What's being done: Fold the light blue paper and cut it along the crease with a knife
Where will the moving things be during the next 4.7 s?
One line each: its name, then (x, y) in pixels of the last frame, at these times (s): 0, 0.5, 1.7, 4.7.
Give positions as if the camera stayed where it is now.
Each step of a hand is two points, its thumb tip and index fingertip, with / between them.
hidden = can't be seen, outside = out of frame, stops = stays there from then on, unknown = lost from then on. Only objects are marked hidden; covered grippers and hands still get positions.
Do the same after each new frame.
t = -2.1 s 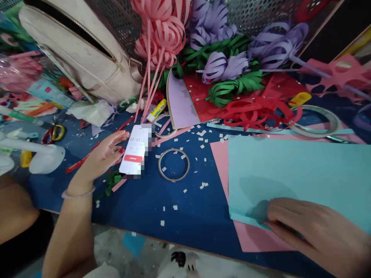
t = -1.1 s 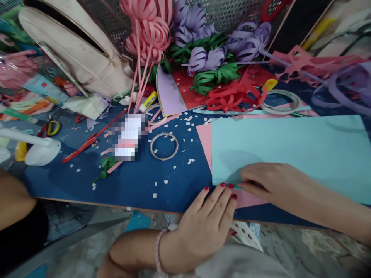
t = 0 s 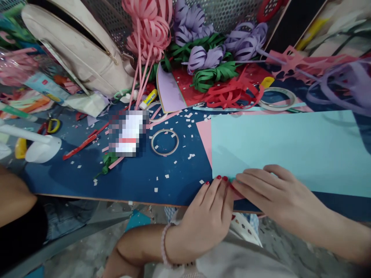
light blue paper sheet: (285, 149) (287, 147) (280, 145) (198, 139)
left hand: (231, 211)/(229, 189) (235, 214)/(230, 185) (256, 223)/(253, 193) (260, 218)/(248, 180)
right hand: (251, 187)/(237, 189) (247, 191)/(237, 190) (269, 197)/(254, 191) unknown

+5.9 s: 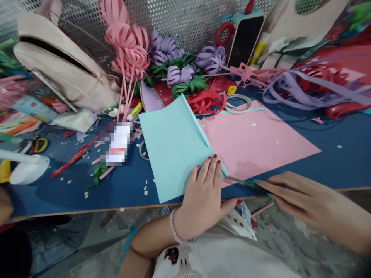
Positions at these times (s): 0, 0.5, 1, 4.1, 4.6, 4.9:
green-handled knife: (250, 184) (262, 181) (252, 193) (246, 187) (245, 186) (245, 183)
left hand: (238, 197)/(221, 163) (238, 197)/(219, 163) (239, 197)/(219, 162) (212, 192)/(214, 159) (210, 196)/(224, 168) (210, 196)/(224, 169)
right hand: (284, 194)/(257, 189) (291, 199)/(274, 183) (289, 210)/(250, 210) (268, 202)/(245, 192) (270, 201)/(240, 186) unknown

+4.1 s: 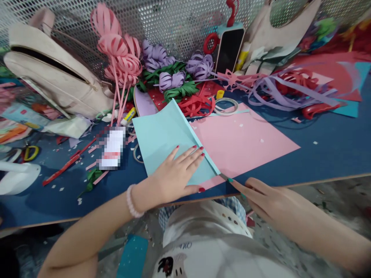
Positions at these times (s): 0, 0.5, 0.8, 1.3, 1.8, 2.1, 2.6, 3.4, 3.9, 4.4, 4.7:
light blue paper sheet: (170, 145) (169, 147) (169, 147) (169, 148) (170, 147) (170, 148) (173, 154) (177, 166) (177, 166) (183, 180) (184, 179)
green-handled knife: (237, 185) (235, 184) (235, 181) (234, 177) (230, 171) (230, 170) (223, 162) (228, 171) (220, 160) (229, 174) (226, 170)
left hand: (204, 192)/(205, 160) (203, 196)/(216, 168) stops
right hand: (256, 198)/(235, 190) (258, 197)/(230, 184) unknown

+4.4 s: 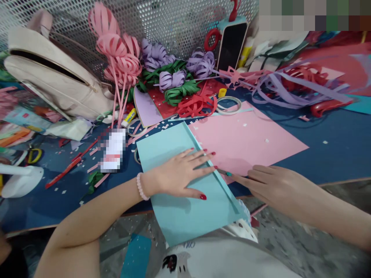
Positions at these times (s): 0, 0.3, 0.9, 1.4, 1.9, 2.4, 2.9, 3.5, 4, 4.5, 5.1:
light blue paper sheet: (185, 182) (186, 182) (186, 183) (186, 184) (193, 193) (194, 196) (194, 196) (193, 197) (192, 197) (186, 199) (184, 195)
green-handled knife: (233, 176) (230, 172) (220, 158) (216, 152) (220, 157) (219, 157) (211, 145) (209, 143) (204, 133) (214, 131) (229, 130)
narrow light blue paper strip: hidden hidden hidden hidden hidden hidden hidden hidden (229, 193) (224, 175) (215, 137)
left hand: (206, 203)/(216, 172) (200, 199)/(214, 170) (198, 180)/(206, 156) (192, 174)/(203, 153) (197, 183)/(207, 160) (193, 173)/(202, 155) (192, 174)/(203, 155) (190, 161)/(197, 144) (190, 161)/(196, 146) (180, 144)/(178, 140) (181, 128)/(181, 129)
right hand: (257, 183)/(233, 178) (248, 179)/(228, 174) (231, 163)/(217, 159) (225, 156)/(212, 153) (228, 162)/(216, 158) (229, 163)/(217, 159) (218, 150)/(205, 146) (214, 147)/(204, 143) (209, 137)/(197, 132) unknown

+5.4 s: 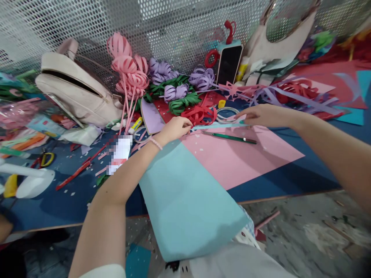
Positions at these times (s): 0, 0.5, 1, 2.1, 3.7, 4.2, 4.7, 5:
light blue paper sheet: (187, 199) (187, 199) (187, 199) (185, 201) (249, 184) (257, 175) (248, 164) (243, 156)
narrow light blue paper strip: (217, 126) (214, 125) (208, 125) (199, 128) stops
left hand: (189, 129)/(192, 131) (182, 130)/(185, 134) (177, 126)/(179, 128) (210, 213)/(219, 209) (195, 201)/(214, 198) (146, 158)/(157, 147) (127, 163)/(130, 150) (204, 215)/(212, 201)
right hand: (242, 117)/(236, 119) (233, 114)/(230, 118) (235, 122)/(231, 122) (211, 181)/(199, 180) unknown

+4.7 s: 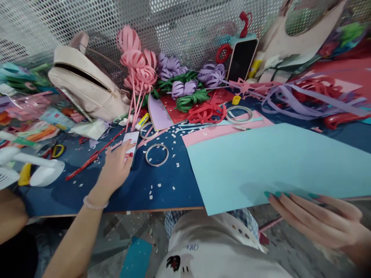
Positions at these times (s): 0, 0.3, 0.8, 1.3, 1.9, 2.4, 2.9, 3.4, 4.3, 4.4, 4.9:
light blue paper sheet: (258, 163) (253, 156) (256, 154) (258, 148) (254, 154) (255, 153) (255, 151) (255, 151) (255, 151) (255, 149) (257, 152)
left hand: (132, 157)/(136, 144) (209, 213)/(218, 200) (217, 200)/(220, 192) (218, 194)/(217, 194) (217, 192)/(218, 193) (210, 198)/(216, 192) (210, 201)/(214, 190) (206, 204)/(210, 191) (209, 203)/(210, 192) (210, 203)/(210, 192) (205, 203)/(208, 193)

